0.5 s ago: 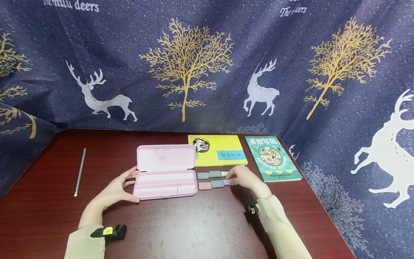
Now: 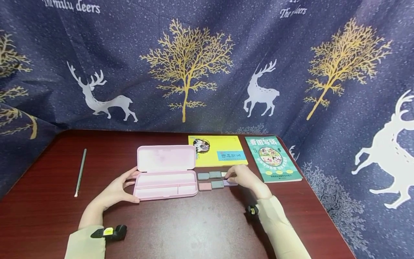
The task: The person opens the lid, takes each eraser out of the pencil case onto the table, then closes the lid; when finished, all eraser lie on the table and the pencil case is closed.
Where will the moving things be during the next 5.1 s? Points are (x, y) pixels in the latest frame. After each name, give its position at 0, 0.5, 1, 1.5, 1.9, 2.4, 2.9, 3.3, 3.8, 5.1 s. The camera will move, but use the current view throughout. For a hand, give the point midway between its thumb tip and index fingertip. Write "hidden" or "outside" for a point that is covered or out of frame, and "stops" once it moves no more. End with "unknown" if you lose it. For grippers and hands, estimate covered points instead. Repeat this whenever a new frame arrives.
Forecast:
right hand: (226, 180) (216, 166) (202, 155) (194, 151) (192, 150) (193, 153) (193, 160) (192, 170) (189, 177) (188, 181)

